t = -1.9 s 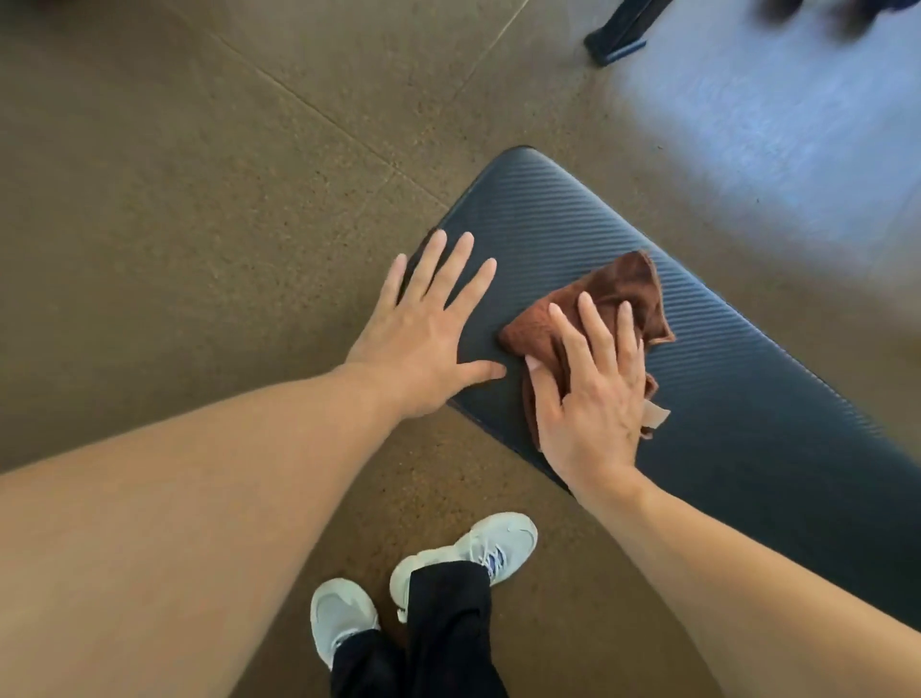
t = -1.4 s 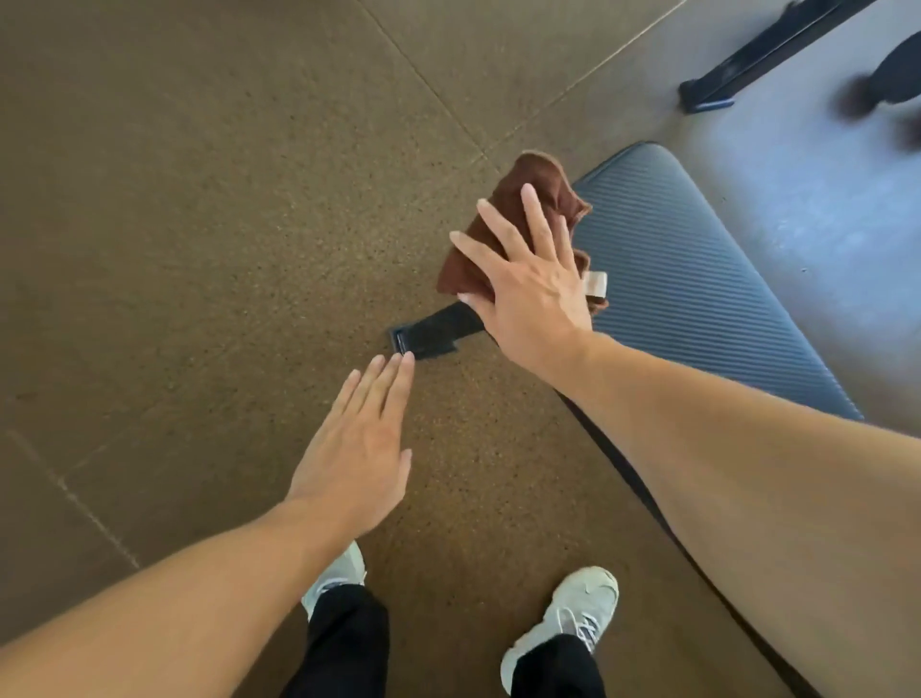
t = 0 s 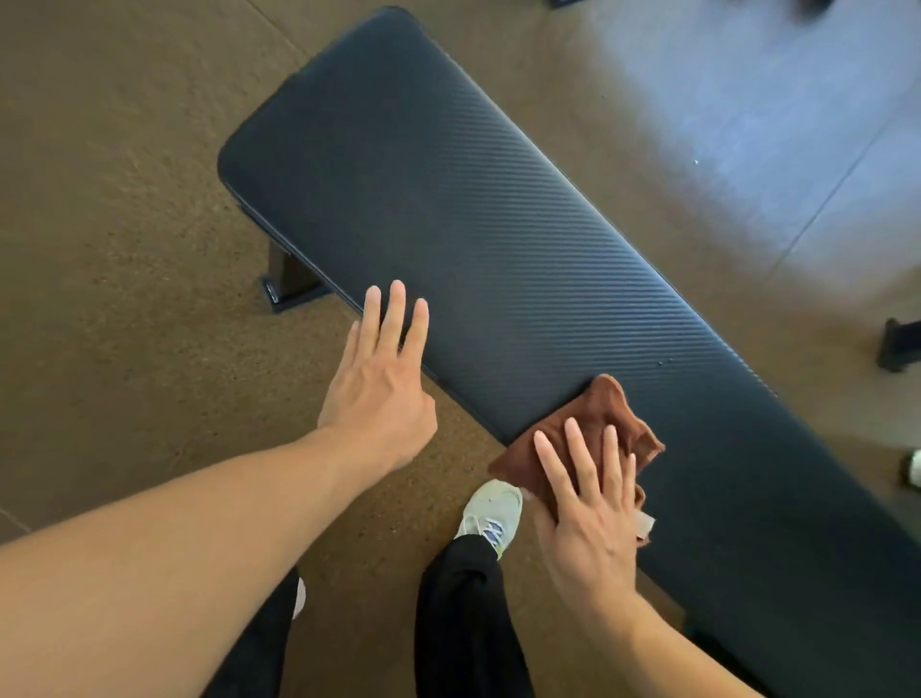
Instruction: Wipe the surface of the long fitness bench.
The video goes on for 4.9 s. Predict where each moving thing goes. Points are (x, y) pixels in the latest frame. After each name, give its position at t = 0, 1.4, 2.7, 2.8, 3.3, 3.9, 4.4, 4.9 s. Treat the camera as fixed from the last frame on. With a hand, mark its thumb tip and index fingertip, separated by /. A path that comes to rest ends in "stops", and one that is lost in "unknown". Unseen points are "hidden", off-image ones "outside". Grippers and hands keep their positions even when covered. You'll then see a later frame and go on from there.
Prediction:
brown cleaning cloth: (580, 449) (658, 466) (606, 497) (605, 502) (521, 422) (756, 604) (789, 468) (798, 564)
left hand: (417, 377)/(415, 288) (441, 406)/(420, 307) (385, 591)/(328, 526) (391, 603)/(335, 536) (458, 590)/(424, 512) (641, 571)/(644, 498) (670, 534)/(649, 474) (711, 530)/(670, 464)
right hand: (529, 487)/(544, 432) (613, 492)/(631, 425) (630, 569)/(572, 504) (630, 563)/(562, 510) (522, 471)/(471, 431) (703, 627)/(733, 576) (774, 471)/(794, 420) (751, 590)/(765, 531)

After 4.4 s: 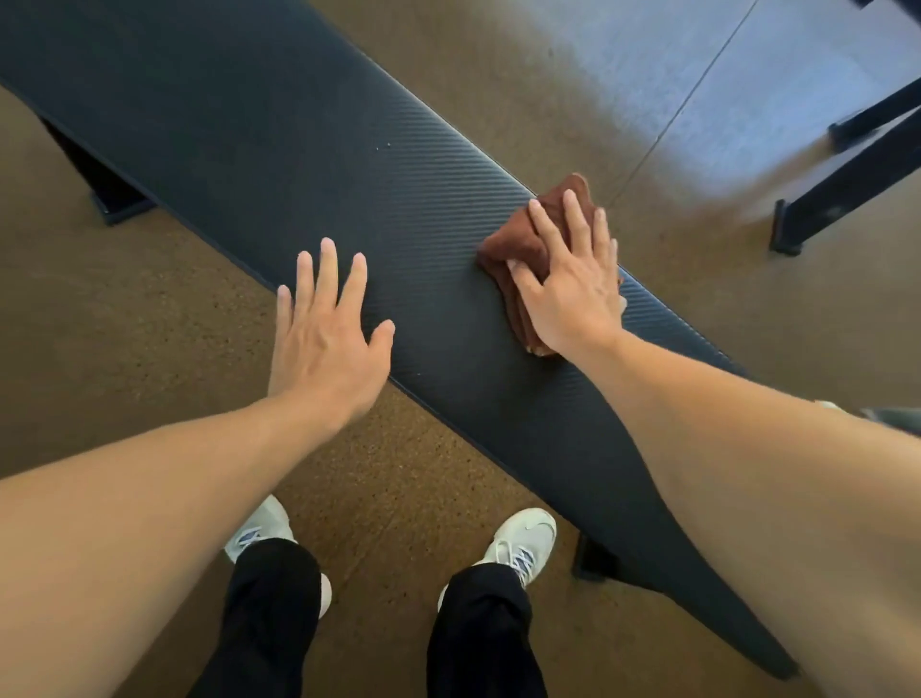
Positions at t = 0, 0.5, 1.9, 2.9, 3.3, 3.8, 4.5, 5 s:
brown cleaning cloth: (538, 256) (555, 356) (369, 328) (613, 368) (797, 470) (805, 440) (786, 426) (777, 422)
left hand: (380, 312)/(352, 249) (436, 312)/(395, 251) (350, 585)/(321, 513) (586, 484)/(573, 416) (728, 533)/(703, 401) (707, 581)/(698, 413) (721, 580)/(701, 412) (719, 579)/(705, 412)
right hand: (517, 257)/(536, 203) (506, 389)/(519, 326) (388, 376)/(317, 327) (581, 387)/(582, 328) (780, 474)/(798, 428) (777, 418)/(791, 390) (780, 391)/(766, 377) (773, 399)/(756, 367)

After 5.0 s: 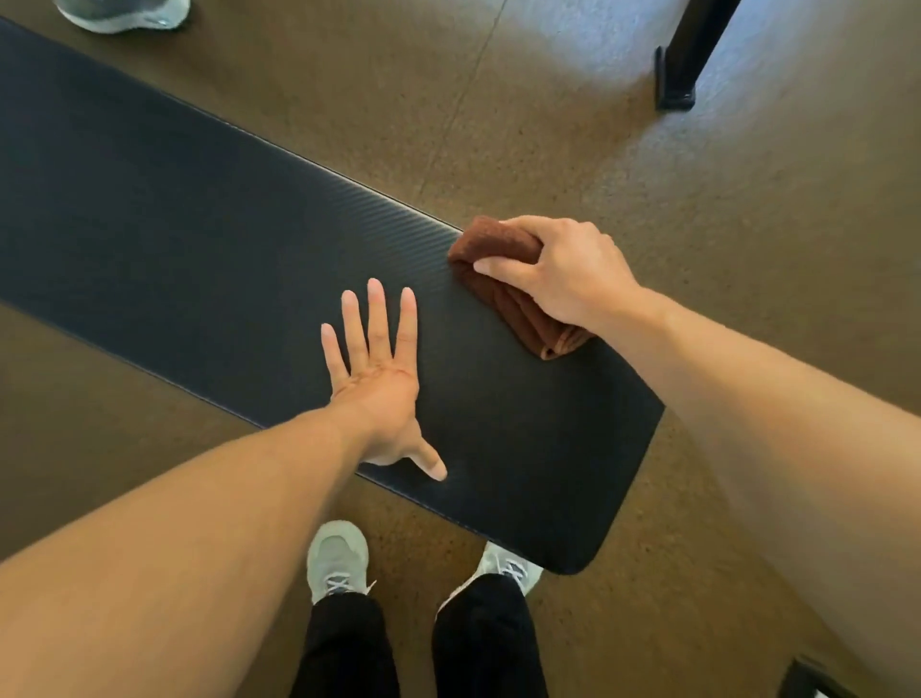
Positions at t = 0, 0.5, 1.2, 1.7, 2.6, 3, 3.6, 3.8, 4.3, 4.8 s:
brown cleaning cloth: (512, 282) (590, 492) (564, 344) (558, 466) (492, 492) (602, 467) (317, 276) (156, 256) (152, 212) (36, 60)
left hand: (457, 475)/(396, 288) (459, 491)/(404, 296) (455, 490)/(408, 295) (368, 513)/(392, 341) (366, 535)/(386, 444) (480, 509)/(467, 417) (264, 434)/(232, 361) (101, 397)/(53, 321) outside outside
right hand: (472, 254)/(484, 226) (612, 469)/(671, 463) (502, 340)/(539, 295) (525, 448)/(567, 417) (486, 543)/(438, 498) (570, 494)/(588, 431) (264, 273)/(295, 225) (99, 257)/(131, 209) (86, 207)/(209, 160) outside/(67, 6)

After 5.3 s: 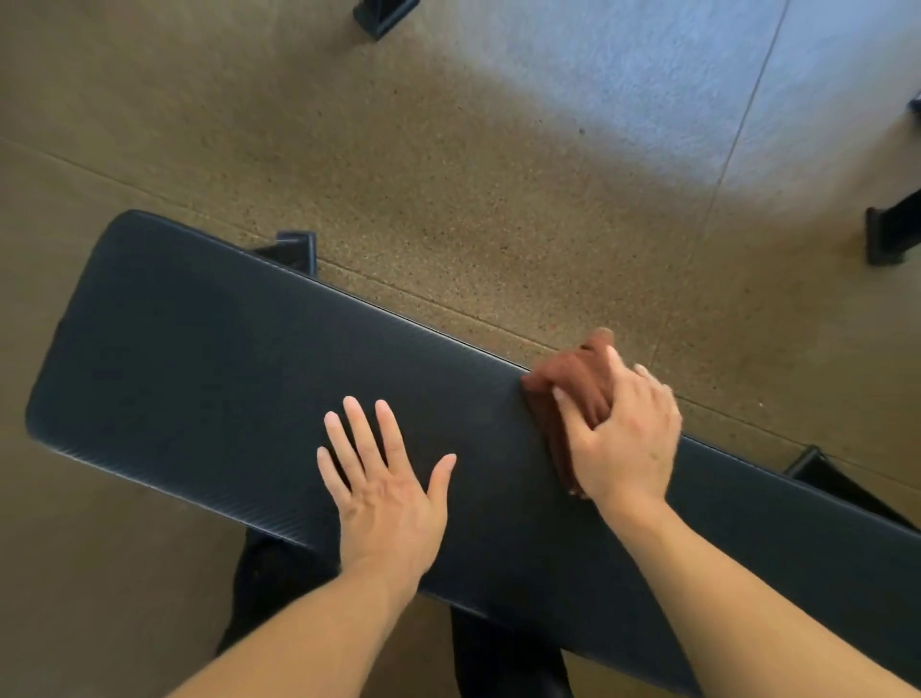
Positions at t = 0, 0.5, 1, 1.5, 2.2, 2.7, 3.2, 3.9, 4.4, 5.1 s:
brown cleaning cloth: (573, 400) (324, 296) (179, 353) (113, 245) (529, 396) (463, 365) (537, 397) (811, 513) (776, 479) outside
left hand: (442, 456)/(371, 409) (313, 455)/(295, 385) (74, 369)/(49, 319) (152, 391)/(17, 317) (370, 411)/(338, 255) (371, 423)/(342, 258) (373, 426)/(349, 261) (735, 552)/(679, 405) (779, 591)/(725, 421) (763, 568)/outside
right hand: (566, 384)/(616, 353) (295, 261)/(343, 255) (178, 403)/(171, 341) (62, 222)/(116, 190) (503, 374)/(524, 365) (429, 347)/(438, 309) (507, 364)/(536, 338) (791, 499)/(785, 466) (762, 471)/(753, 447) outside

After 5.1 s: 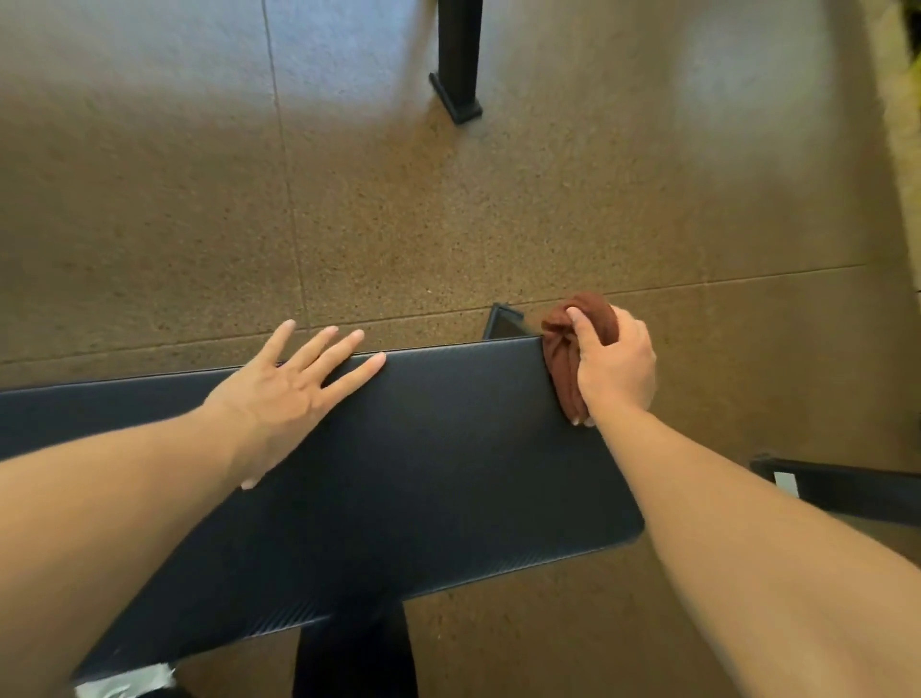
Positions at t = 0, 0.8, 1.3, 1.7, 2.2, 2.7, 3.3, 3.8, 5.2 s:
brown cleaning cloth: (576, 348) (42, 476) outside outside outside outside outside outside (588, 405)
left hand: (249, 467)/(375, 345) outside outside outside outside outside outside outside (420, 531)/(369, 395)
right hand: (582, 307)/(599, 310) outside/(36, 440) outside outside outside outside outside outside (600, 385)/(647, 378)

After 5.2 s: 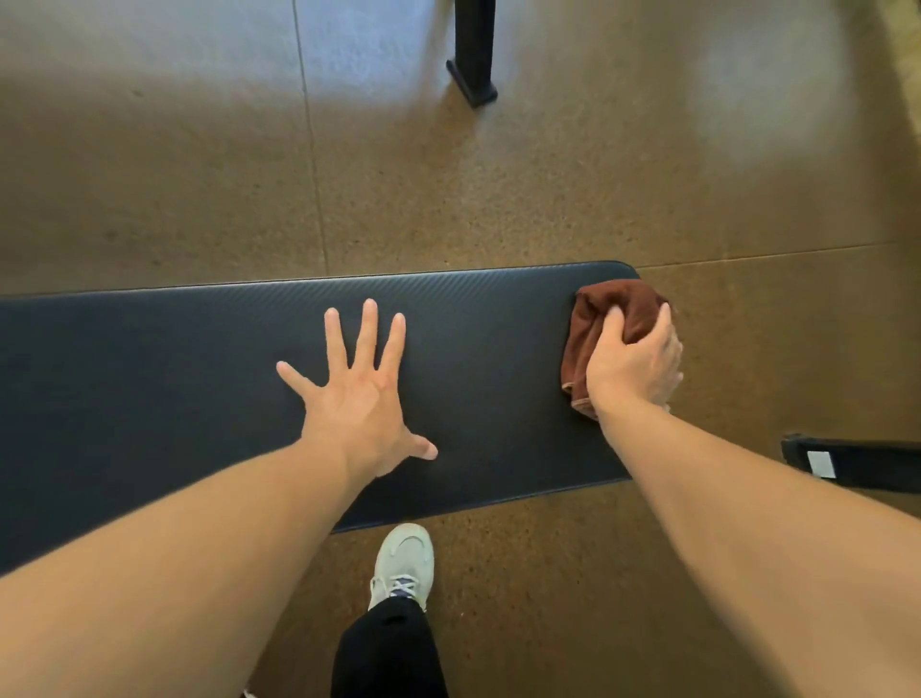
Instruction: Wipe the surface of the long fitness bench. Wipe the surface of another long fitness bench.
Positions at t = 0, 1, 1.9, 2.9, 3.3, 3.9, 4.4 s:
brown cleaning cloth: (607, 334) outside hidden hidden hidden hidden outside
left hand: (441, 446)/(391, 309) outside unknown
right hand: (619, 307)/(667, 306) outside unknown

